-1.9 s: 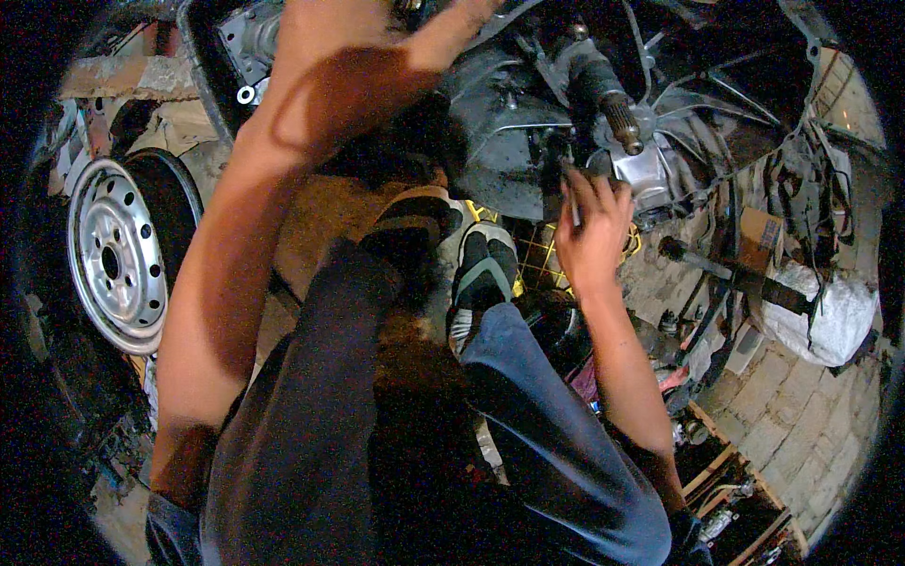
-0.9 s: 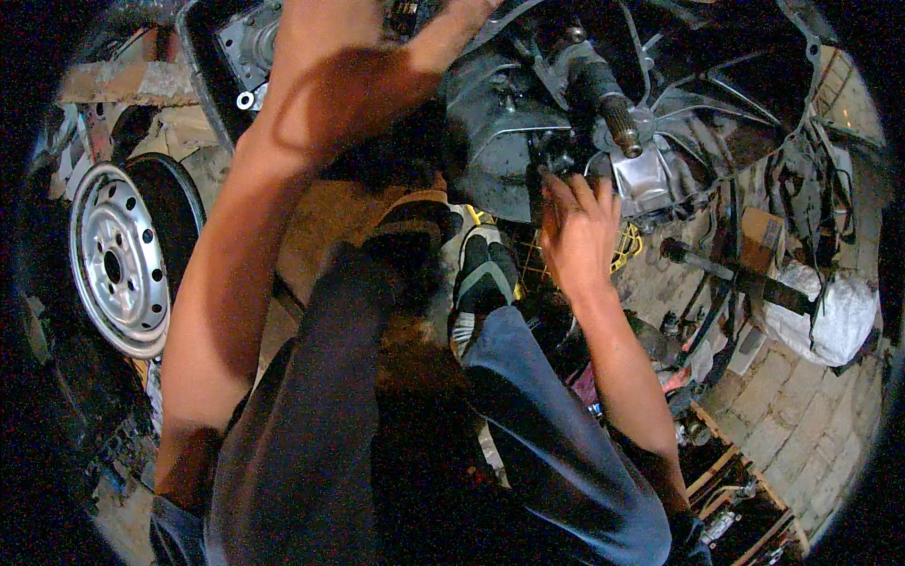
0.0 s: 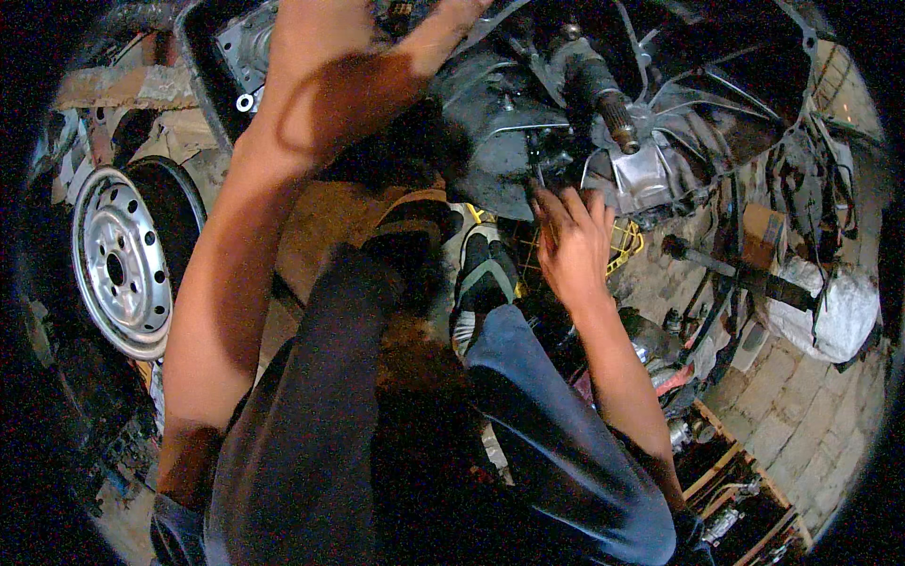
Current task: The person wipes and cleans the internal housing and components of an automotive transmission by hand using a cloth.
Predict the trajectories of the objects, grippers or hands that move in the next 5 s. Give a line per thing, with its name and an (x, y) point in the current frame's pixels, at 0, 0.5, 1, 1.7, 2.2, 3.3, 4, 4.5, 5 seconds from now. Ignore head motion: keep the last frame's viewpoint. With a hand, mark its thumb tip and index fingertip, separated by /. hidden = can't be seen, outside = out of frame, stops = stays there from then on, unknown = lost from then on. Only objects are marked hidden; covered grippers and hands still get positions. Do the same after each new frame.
thin metal hand tool: (546, 219) (560, 214) (547, 220) (541, 229) (555, 227) (567, 209) (559, 206) (542, 192) (537, 174)
right hand: (547, 218)/(541, 188) (561, 208)/(560, 183) (545, 211)/(542, 187) (549, 230)/(545, 199) (556, 225)/(551, 197) (573, 215)/(561, 175) (554, 215)/(551, 172) (549, 196)/(535, 159) (543, 181)/(532, 144)

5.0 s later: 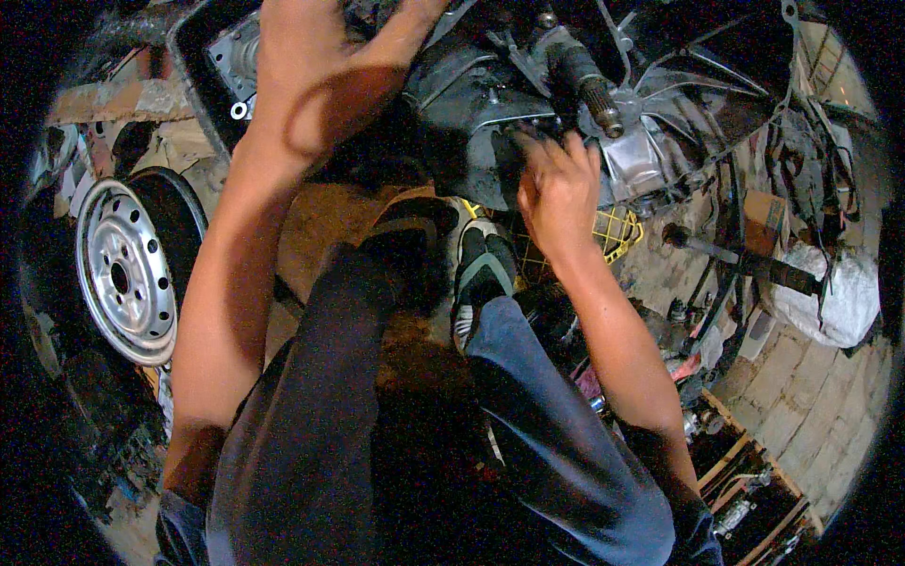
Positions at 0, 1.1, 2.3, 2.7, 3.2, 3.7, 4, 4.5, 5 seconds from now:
thin metal hand tool: (527, 167) (552, 217) (542, 235) (534, 231) (560, 208) (580, 215) (594, 182) (593, 203) (606, 203)
right hand: (534, 174)/(521, 137) (558, 229)/(546, 188) (533, 234)/(534, 199) (529, 232)/(520, 205) (569, 213)/(560, 184) (573, 204)/(573, 186) (582, 183)/(585, 151) (583, 195)/(585, 180) (587, 198)/(591, 191)

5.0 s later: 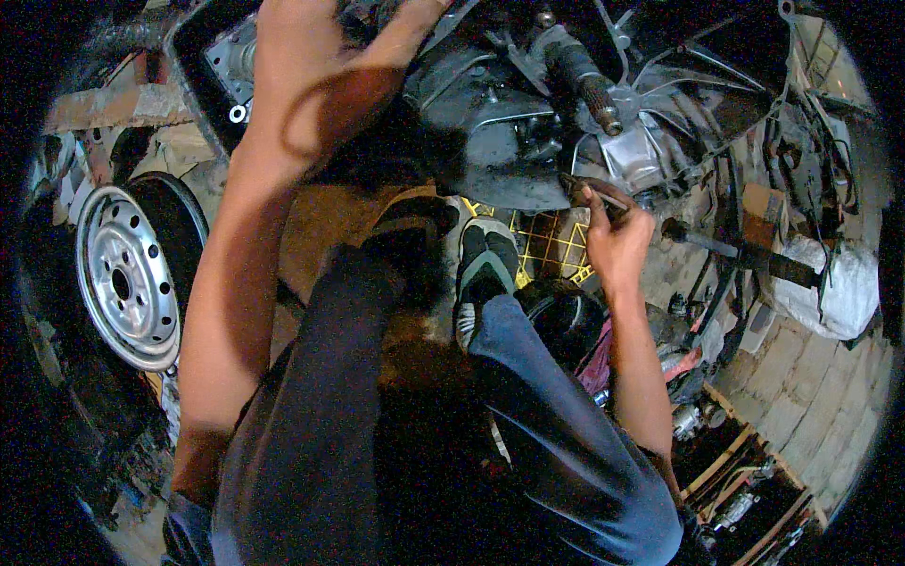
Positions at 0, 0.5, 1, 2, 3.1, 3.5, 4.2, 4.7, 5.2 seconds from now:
thin metal hand tool: (607, 198) (604, 190) (595, 181) (576, 175) (554, 182) (542, 190) (553, 166) (542, 161) (537, 176)
right hand: (587, 193)/(592, 185) (592, 180)/(592, 167) (588, 170)/(588, 152) (568, 173)/(567, 151) (543, 203)/(546, 158) (539, 181)/(543, 161) (544, 157)/(553, 143) (543, 153)/(550, 136) (534, 163)/(540, 151)

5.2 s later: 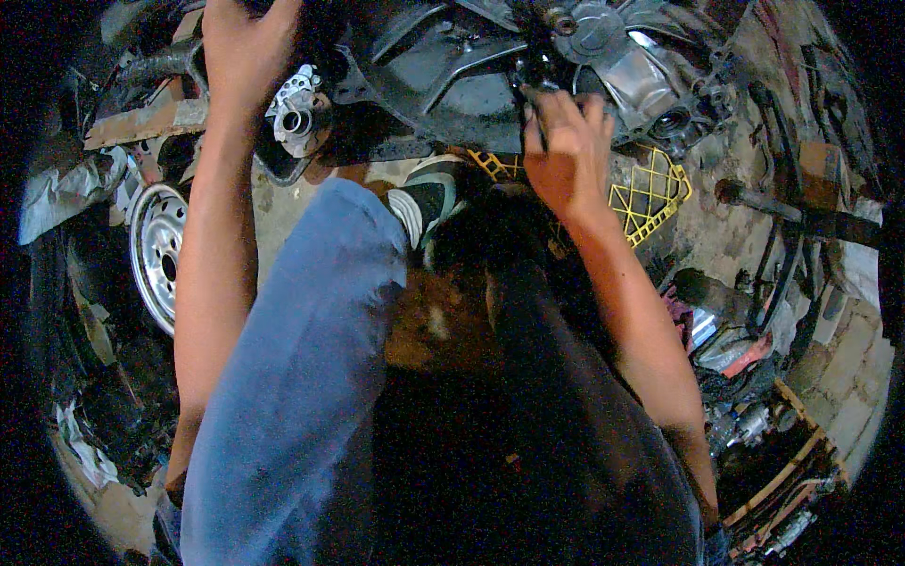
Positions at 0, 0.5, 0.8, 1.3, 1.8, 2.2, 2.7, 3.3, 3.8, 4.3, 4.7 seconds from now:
thin metal hand tool: (539, 125) (577, 124) (544, 130) (531, 98) (547, 97) (563, 88) (563, 138) (546, 115) (532, 106) (548, 124) (534, 118)
right hand: (531, 110)/(538, 99) (557, 107)/(565, 93) (537, 126)/(539, 102) (536, 109)/(523, 73) (533, 101)/(533, 80) (542, 87)/(550, 76) (547, 134)/(541, 111) (533, 107)/(545, 93) (522, 105)/(534, 94) (538, 121)/(546, 111) (529, 121)/(531, 101)

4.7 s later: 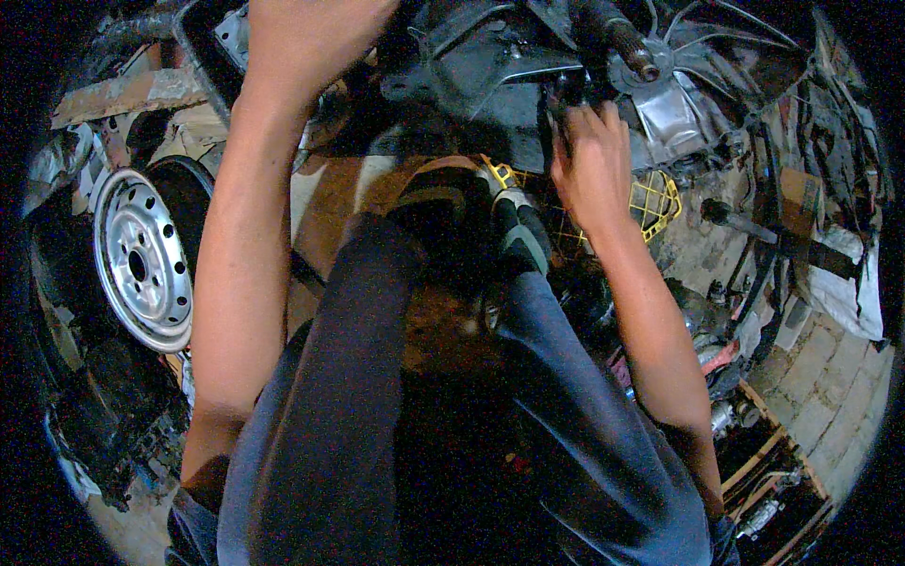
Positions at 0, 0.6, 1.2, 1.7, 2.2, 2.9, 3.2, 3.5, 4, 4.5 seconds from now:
thin metal hand tool: (563, 133) (548, 128) (551, 132) (583, 181) (581, 169) (561, 179) (546, 193) (548, 193) (576, 172) (576, 154)
left hand: outside outside outside outside outside (432, 211)/(423, 196) (472, 185)/(487, 157) (471, 207)/(498, 168) (463, 207)/(489, 166) (461, 206)/(488, 167)
right hand: (558, 136)/(562, 116) (557, 146)/(558, 118) (556, 146)/(558, 100) (574, 173)/(567, 143) (568, 158)/(575, 139) (558, 169)/(557, 154) (552, 175)/(556, 158) (555, 174)/(556, 158) (569, 164)/(576, 152) (568, 151)/(569, 129)

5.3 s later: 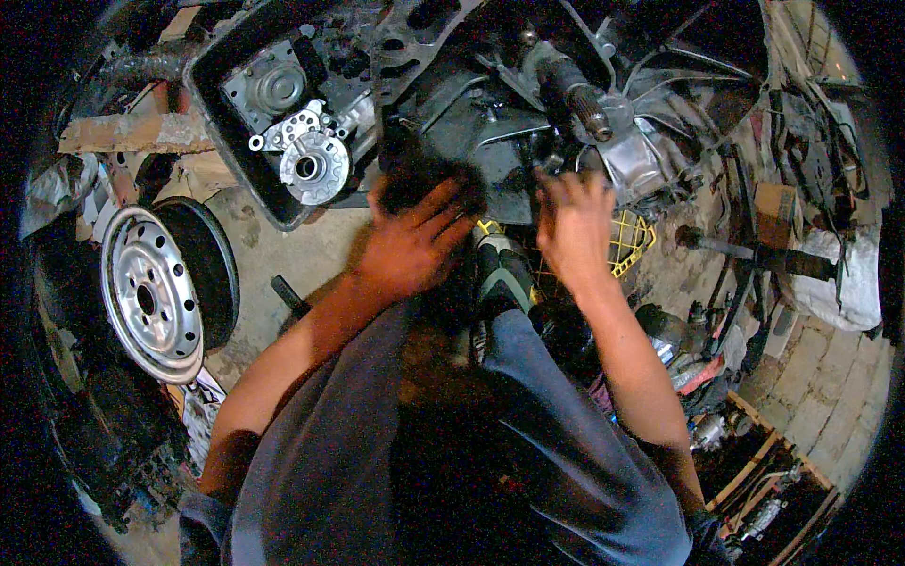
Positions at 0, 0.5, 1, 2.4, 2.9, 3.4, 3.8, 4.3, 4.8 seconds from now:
thin metal hand tool: (546, 207) (565, 202) (553, 209) (600, 159) (607, 190) (583, 212) (574, 218) (540, 228) (569, 223)
right hand: (546, 203)/(541, 172) (563, 205)/(567, 171) (555, 203)/(561, 181) (607, 211)/(599, 185) (602, 188)/(605, 173) (572, 210)/(577, 191) (571, 206)/(573, 193) (540, 211)/(549, 208) (554, 213)/(561, 210)

